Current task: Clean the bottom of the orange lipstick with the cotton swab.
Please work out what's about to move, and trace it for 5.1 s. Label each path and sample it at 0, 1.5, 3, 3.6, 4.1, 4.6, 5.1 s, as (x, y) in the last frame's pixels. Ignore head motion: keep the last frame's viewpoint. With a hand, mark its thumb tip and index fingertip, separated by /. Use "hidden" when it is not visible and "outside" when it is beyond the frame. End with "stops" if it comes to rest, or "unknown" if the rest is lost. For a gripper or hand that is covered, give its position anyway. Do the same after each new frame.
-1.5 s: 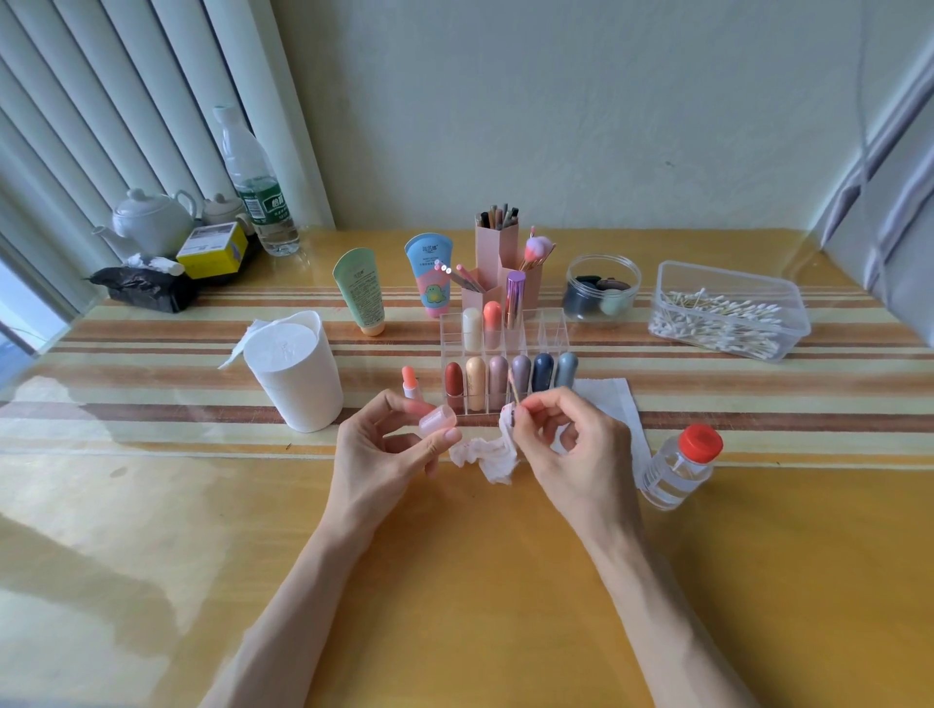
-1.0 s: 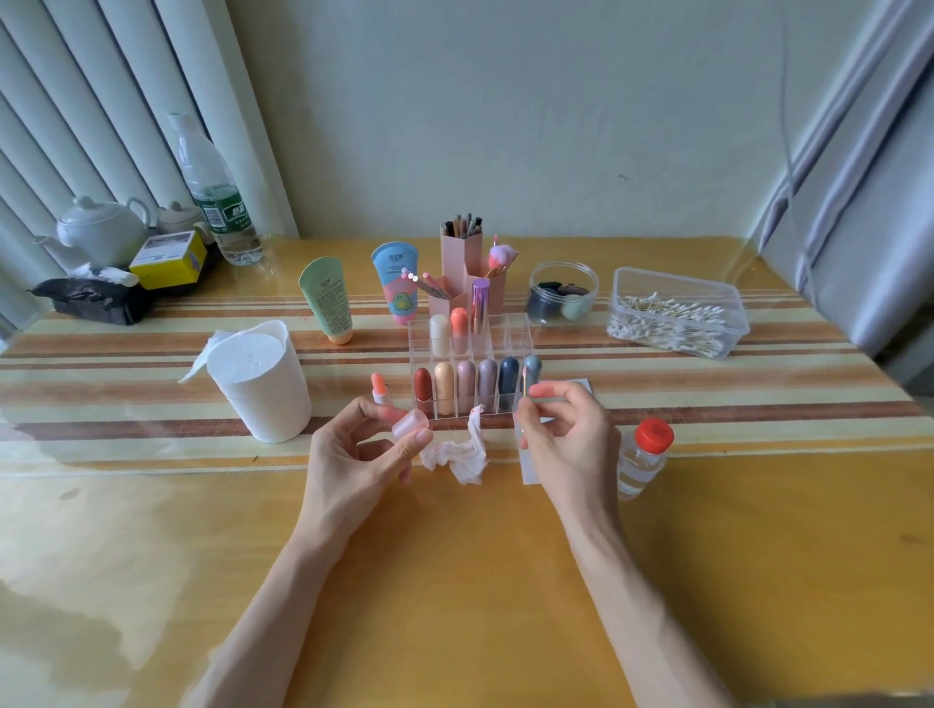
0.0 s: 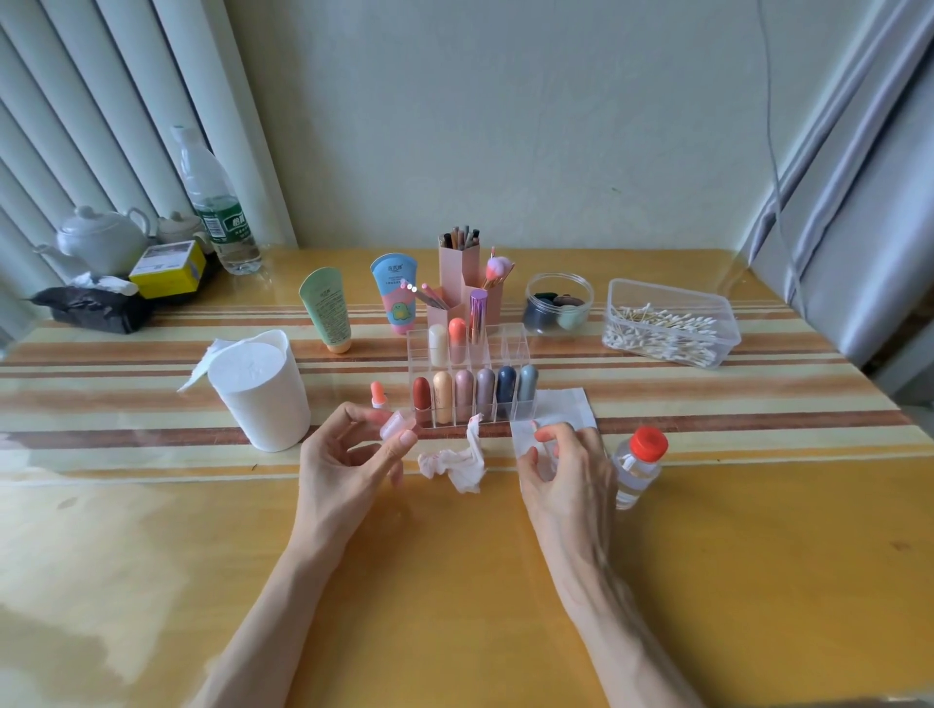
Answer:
translucent pink lipstick cap: (397, 426) (343, 432) (347, 436) (348, 439) (369, 424) (390, 420) (396, 422)
orange lipstick: (379, 400) (380, 408) (389, 418) (397, 426) (416, 404) (428, 418) (427, 429)
left hand: (419, 426)/(389, 434) (369, 412)/(361, 391) (402, 414)/(394, 425) (402, 431)/(402, 428) (395, 413)/(389, 372) (404, 427)/(388, 415) (407, 434)/(386, 425)
right hand: (531, 461)/(538, 438) (371, 402)/(390, 409) (423, 422)/(395, 421) (410, 443)/(407, 423) (429, 422)/(431, 405) (435, 429)/(435, 405) (426, 444)/(429, 417)

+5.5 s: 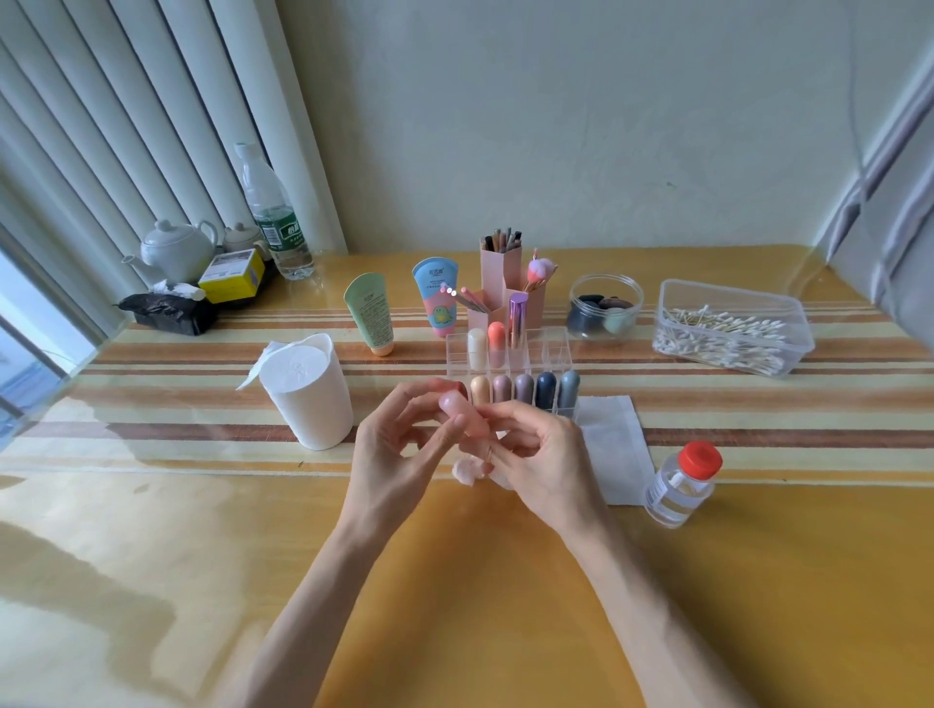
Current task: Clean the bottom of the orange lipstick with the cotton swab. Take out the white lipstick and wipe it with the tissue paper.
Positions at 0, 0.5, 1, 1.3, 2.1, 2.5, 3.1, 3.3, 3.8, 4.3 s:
translucent pink lipstick cap: (454, 404) (456, 326) (458, 337) stops
orange lipstick: (474, 423) (461, 345) (460, 356) stops
white lipstick with yellow tip: (477, 359) (477, 359) (477, 359) (477, 359) (481, 339) (495, 412) (481, 415) (480, 416) (467, 417) (456, 423)
translucent white lipstick cap: (476, 340) (476, 340) (476, 340) (476, 340) (474, 317) (485, 396) (396, 449) (395, 455) hidden hidden
left hand: (463, 421)/(451, 393) (461, 334)/(455, 308) (463, 347)/(460, 327) (463, 343)/(464, 324) (477, 324)/(468, 307) (488, 407)/(484, 385) (401, 458)/(400, 429) (398, 466)/(395, 427) (462, 423)/(462, 409) (443, 424)/(453, 418)
right hand: (466, 440)/(472, 415) (499, 402)/(502, 405) (492, 408)/(496, 408) (497, 407)/(498, 407) (501, 402)/(501, 407) (480, 419)/(490, 395) (468, 431)/(486, 408) (466, 432)/(486, 412) (463, 434)/(475, 416) (475, 421)/(467, 446)

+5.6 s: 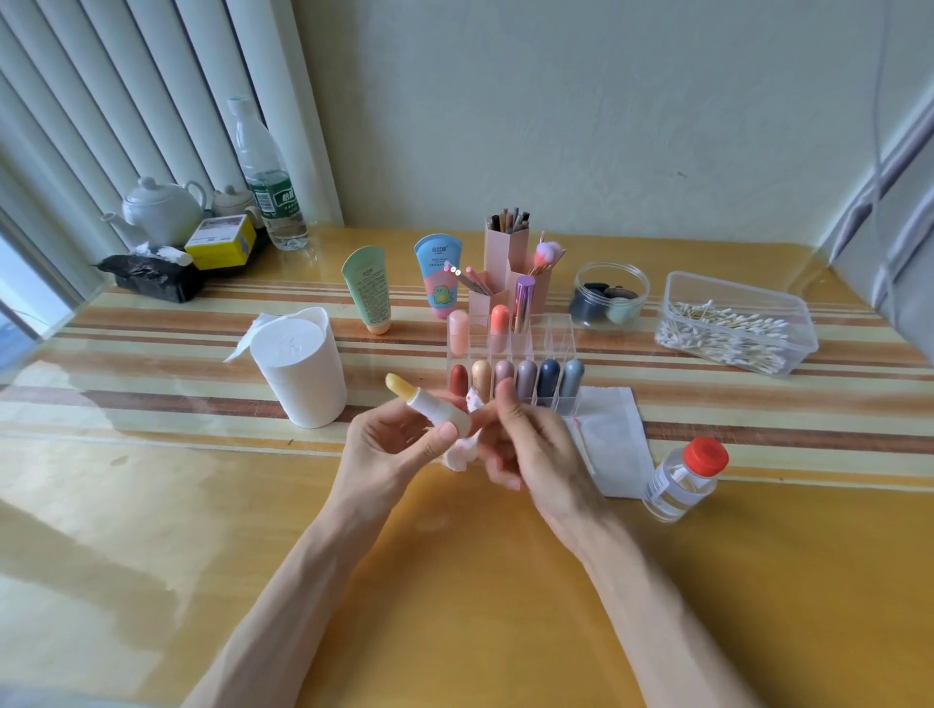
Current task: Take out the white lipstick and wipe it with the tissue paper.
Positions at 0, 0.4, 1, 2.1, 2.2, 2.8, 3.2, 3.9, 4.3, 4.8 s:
white lipstick with yellow tip: (439, 412) (416, 392) (458, 416) (467, 415) (465, 419) (461, 423) (467, 422) (471, 412) (469, 409) (483, 402)
crumpled white tissue: (463, 451) (474, 435) (493, 396) (480, 424) (476, 427) (470, 431) (475, 433) (474, 428) (471, 424) (487, 416)
left hand: (464, 421)/(465, 414) (429, 406)/(441, 416) (458, 423)/(477, 440) (449, 419)/(473, 445) (452, 418)/(472, 445) (472, 443)/(458, 442) (471, 443)/(464, 439) (466, 439)/(458, 434) (460, 437)/(446, 426) (462, 413)/(471, 437)
right hand: (500, 384)/(458, 432) (468, 439)/(492, 427) (498, 405)/(514, 402) (483, 419)/(470, 392) (479, 425)/(464, 401) (471, 427)/(458, 416) (467, 425)/(459, 426) (472, 411)/(464, 420) (467, 413)/(456, 417) (489, 390)/(468, 403)

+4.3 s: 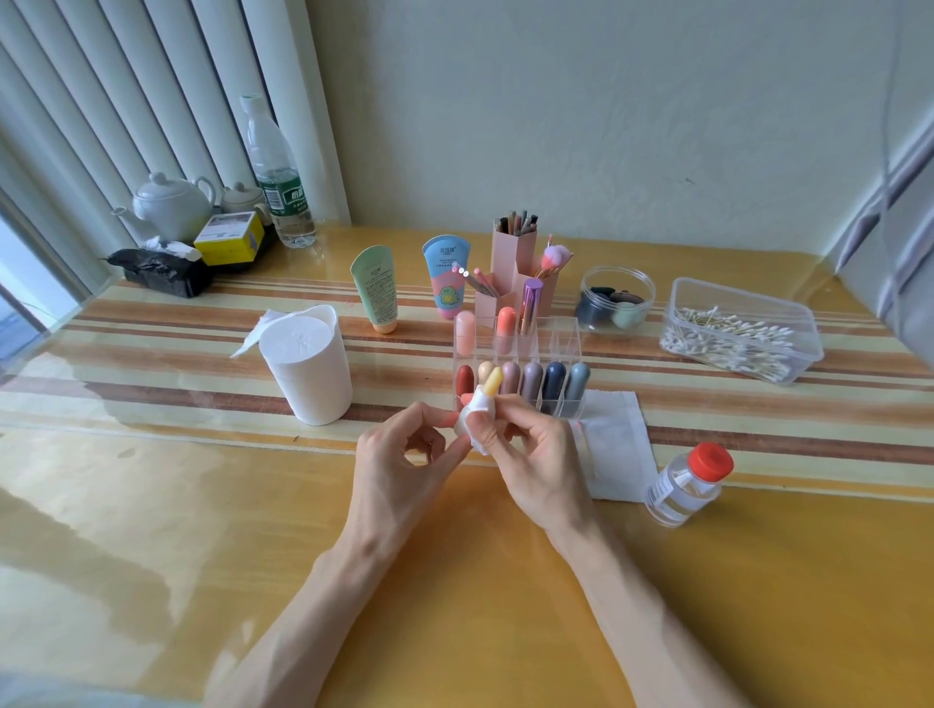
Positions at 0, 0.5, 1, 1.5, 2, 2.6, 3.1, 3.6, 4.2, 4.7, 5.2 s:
crumpled white tissue: (476, 425) (491, 418) (484, 413) (496, 411) (488, 409) (485, 414) (489, 416) (479, 415) stops
left hand: (465, 438)/(453, 426) (469, 414)/(477, 438) (469, 419)/(474, 426) (477, 420)/(472, 427) (478, 435)/(460, 435) (469, 427)/(461, 426) (472, 429)/(458, 423) (466, 423)/(462, 408) (473, 431)/(467, 410) (462, 428)/(469, 415) (461, 424)/(467, 418)
right hand: (474, 414)/(463, 418) (496, 392)/(475, 405) (484, 401)/(466, 401) (496, 398)/(471, 408) (485, 405)/(468, 409) (485, 406)/(469, 415) (487, 411)/(472, 404) (484, 412)/(471, 405) (480, 412)/(480, 406) stops

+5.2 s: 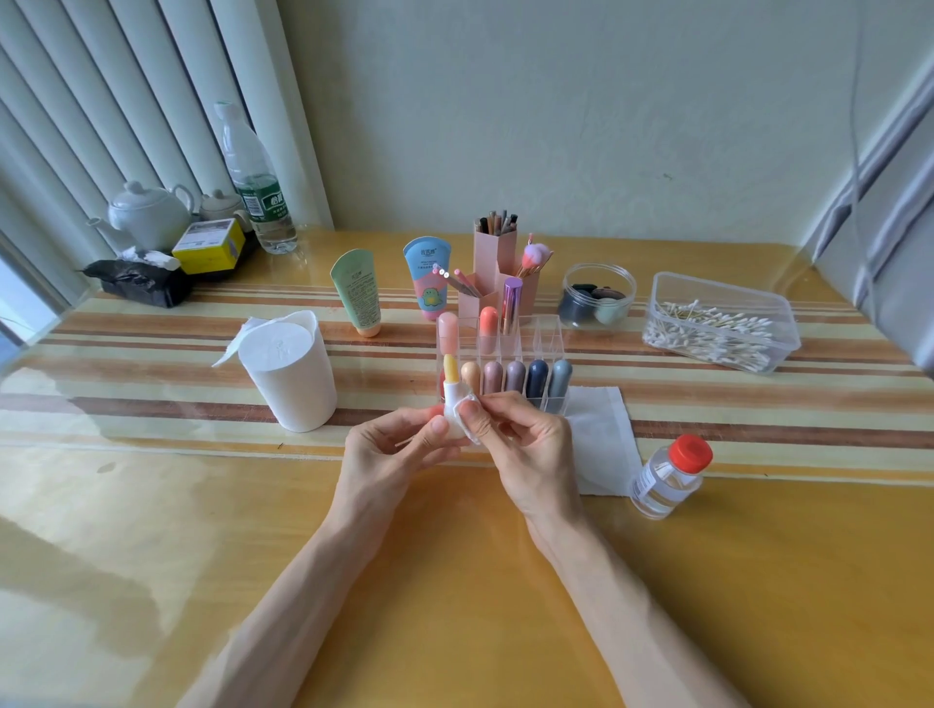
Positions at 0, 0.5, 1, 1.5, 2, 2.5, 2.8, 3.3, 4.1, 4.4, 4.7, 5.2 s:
white lipstick with yellow tip: (454, 403) (449, 406) (450, 405) (458, 404) (461, 411) (461, 410) (454, 411) (403, 390) (411, 394) stops
translucent white lipstick cap: hidden hidden hidden hidden hidden hidden hidden hidden (379, 443) (372, 418) (407, 417) (420, 426)
crumpled white tissue: (464, 413) (459, 414) (461, 415) (465, 417) (465, 416) (466, 410) (480, 416) (475, 410) (462, 414) (458, 412) (448, 424) (434, 435)
left hand: (444, 425)/(451, 419) (453, 431)/(441, 420) (445, 429)/(452, 409) (447, 427)/(446, 417) (456, 435)/(454, 414) (459, 438)/(455, 419) (459, 435)/(446, 395) (411, 394)/(403, 382) (415, 441)/(386, 411) (392, 405)/(383, 413) (393, 404)/(407, 407) (416, 407)/(418, 415)
right hand: (469, 409)/(464, 405) (461, 414)/(460, 408) (465, 412)/(463, 404) (469, 411)/(464, 404) (469, 406)/(456, 394) (462, 411)/(450, 429) (470, 410)/(459, 413) (472, 404)/(465, 429) (466, 409)/(465, 388) (461, 415)/(465, 400) (438, 432)/(442, 411) (427, 442)/(427, 421)

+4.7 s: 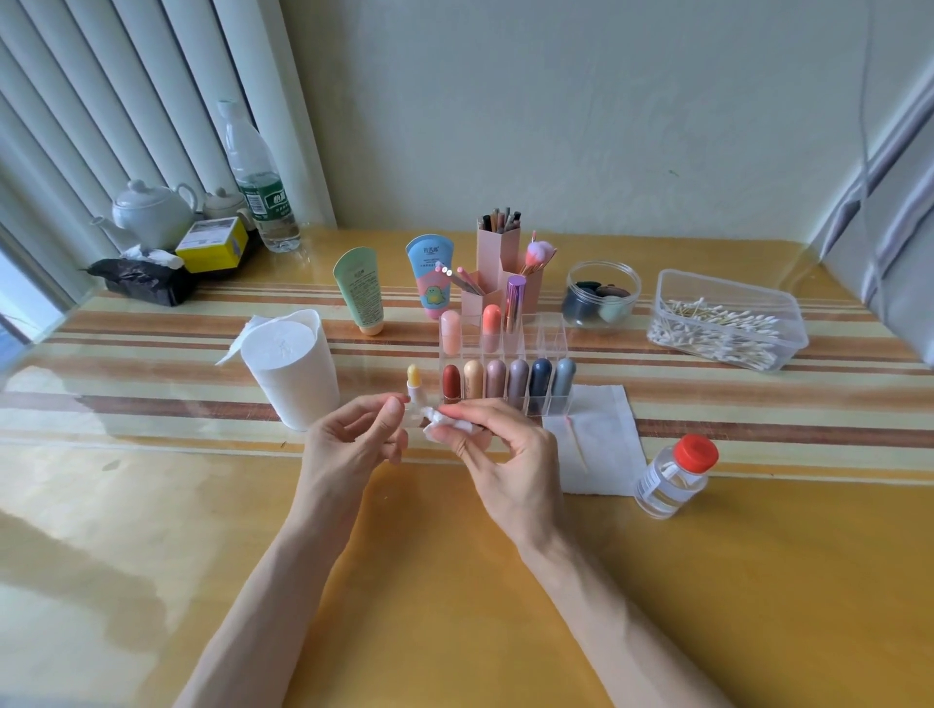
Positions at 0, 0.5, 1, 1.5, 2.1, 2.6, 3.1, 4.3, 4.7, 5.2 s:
translucent white lipstick cap: (410, 416) (423, 425) (432, 418) (436, 415) (445, 413) stops
crumpled white tissue: (451, 423) (438, 435) (457, 427) (468, 423) stops
left hand: (396, 403)/(410, 406) (419, 406)/(421, 414) (419, 400)/(435, 408) (438, 418)/(438, 406) (431, 402)/(445, 421) (423, 401)/(436, 444) (417, 397)/(438, 444) (443, 418)/(439, 423) (430, 402)/(432, 447) (441, 417)/(442, 425)
right hand: (441, 432)/(445, 411) (430, 442)/(430, 420) (444, 426)/(437, 412) (449, 421)/(445, 416) (458, 418)/(454, 413) stops

